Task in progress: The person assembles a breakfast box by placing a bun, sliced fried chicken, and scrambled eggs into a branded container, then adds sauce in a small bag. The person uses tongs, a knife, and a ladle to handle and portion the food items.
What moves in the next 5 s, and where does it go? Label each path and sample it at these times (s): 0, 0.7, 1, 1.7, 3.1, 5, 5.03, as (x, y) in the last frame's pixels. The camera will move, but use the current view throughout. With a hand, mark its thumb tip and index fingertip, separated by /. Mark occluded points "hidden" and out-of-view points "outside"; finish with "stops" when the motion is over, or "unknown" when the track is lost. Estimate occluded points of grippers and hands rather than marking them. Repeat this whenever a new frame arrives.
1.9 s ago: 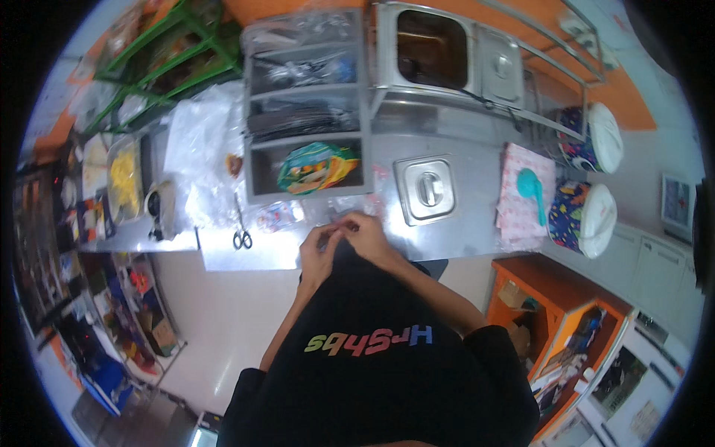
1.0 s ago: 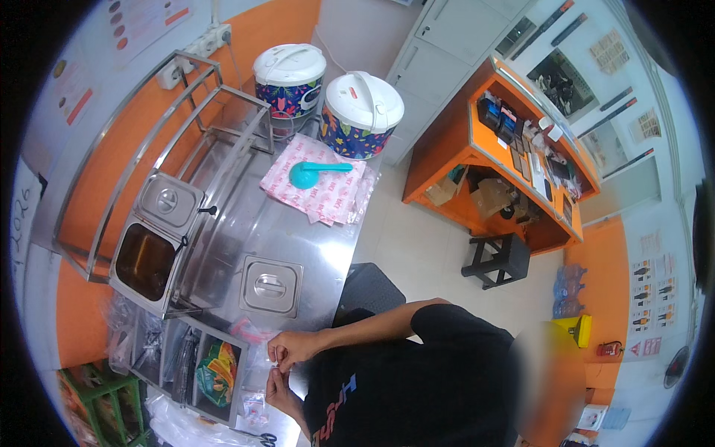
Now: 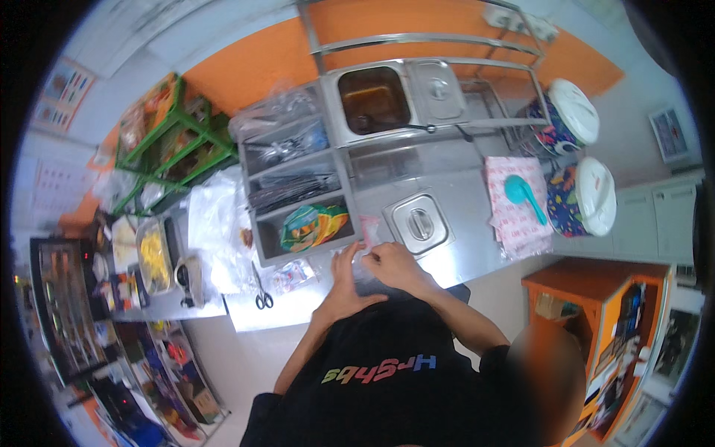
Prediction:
small clear zip bag: (363, 257) (390, 293) (387, 287) hidden (317, 270) (336, 261) (336, 261)
black ladle: (400, 125) (400, 125) (400, 125) (400, 125) (392, 118) (419, 120) (418, 121)
left hand: (367, 280)/(359, 247) (396, 305)/(397, 261) (385, 287)/(383, 261) (393, 296)/(392, 273) (302, 285)/(316, 241) (326, 267)/(340, 240) (326, 266)/(341, 240)
right hand: (366, 259)/(375, 265) (391, 317)/(389, 300) (377, 318)/(384, 285) (378, 324)/(390, 293) (430, 128)/(428, 124) (452, 138)/(452, 134) (450, 137)/(450, 133)

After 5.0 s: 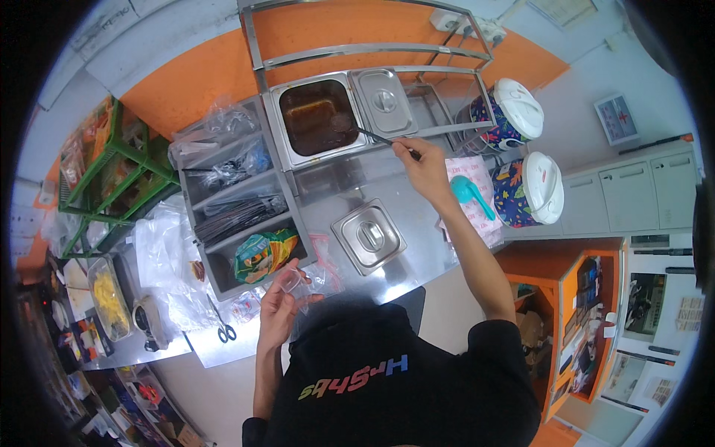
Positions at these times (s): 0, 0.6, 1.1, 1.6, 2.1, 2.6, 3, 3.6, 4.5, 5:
small clear zip bag: (295, 286) (267, 227) (284, 126) (317, 97) (322, 92) (322, 90) (324, 90) (328, 93) (309, 99) (235, 219)
black ladle: (365, 132) (369, 124) (359, 94) (371, 57) (373, 54) (376, 55) (378, 58) (386, 58) (360, 66) (319, 138)
left hand: (287, 294)/(296, 262) (282, 235)/(270, 204) (301, 132)/(284, 110) (335, 106)/(320, 79) (341, 105)/(322, 69) (344, 106)/(321, 67) (346, 106)/(323, 64) (353, 110)/(328, 67) (328, 113)/(309, 80) (251, 228)/(232, 199)
right hand: (398, 145)/(396, 141) (404, 141)/(403, 136) (398, 118)/(396, 113) (430, 93)/(429, 83) (438, 95)/(437, 79) (442, 93)/(443, 77) (451, 92)/(451, 74) (463, 93)/(461, 77) (429, 95)/(426, 78) (334, 151)/(332, 135)

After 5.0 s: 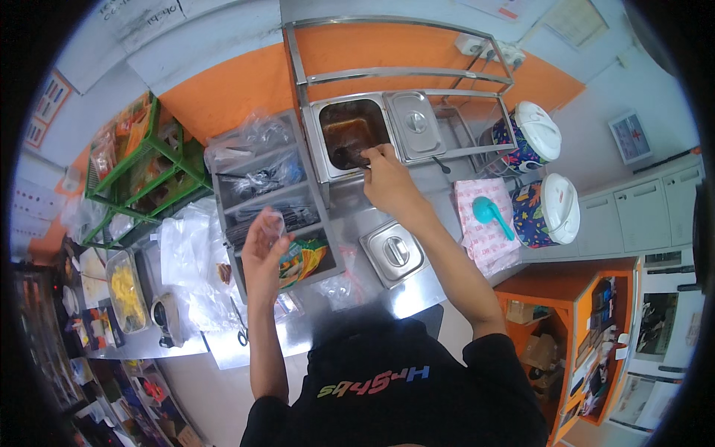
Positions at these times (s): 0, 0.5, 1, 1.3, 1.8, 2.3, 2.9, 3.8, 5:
small clear zip bag: (271, 228) (325, 271) (335, 288) (309, 310) (187, 386) (131, 395) (84, 355) hidden hidden
black ladle: (355, 158) (354, 174) (354, 174) (354, 174) hidden hidden hidden hidden hidden
large translucent plastic bag: (188, 248) (188, 248) (188, 248) (188, 248) (188, 248) (189, 270) (196, 256) (196, 256) hidden
left hand: (287, 237)/(269, 208) (303, 273)/(322, 233) (328, 278)/(331, 267) (300, 307)/(302, 301) (177, 393)/(180, 384) (126, 399)/(128, 394) (79, 360)/(81, 355) (226, 397)/(236, 393) (463, 345)/(457, 339)
right hand: (368, 170)/(367, 155) (341, 273)/(334, 249) (348, 273)/(350, 264) (309, 307)/(308, 299) (218, 262)/(218, 241) (189, 257)/(198, 240) (76, 303)/(75, 291) outside (551, 376)/(553, 371)

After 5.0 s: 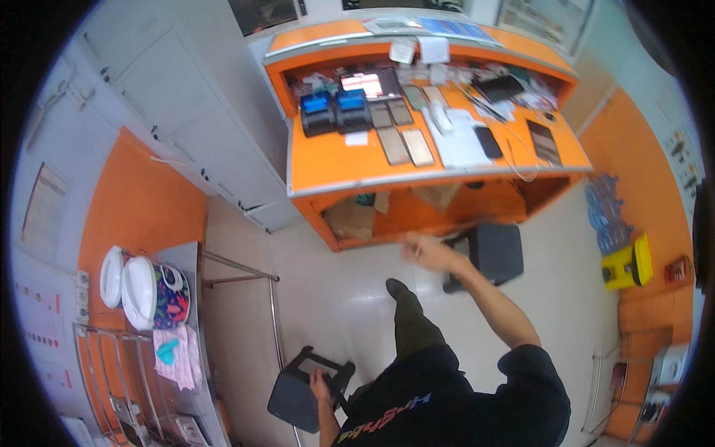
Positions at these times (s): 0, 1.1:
left hand: (319, 370)/(318, 366) (379, 361)/(377, 359)
right hand: (404, 255)/(400, 244) (370, 110)/(364, 100)

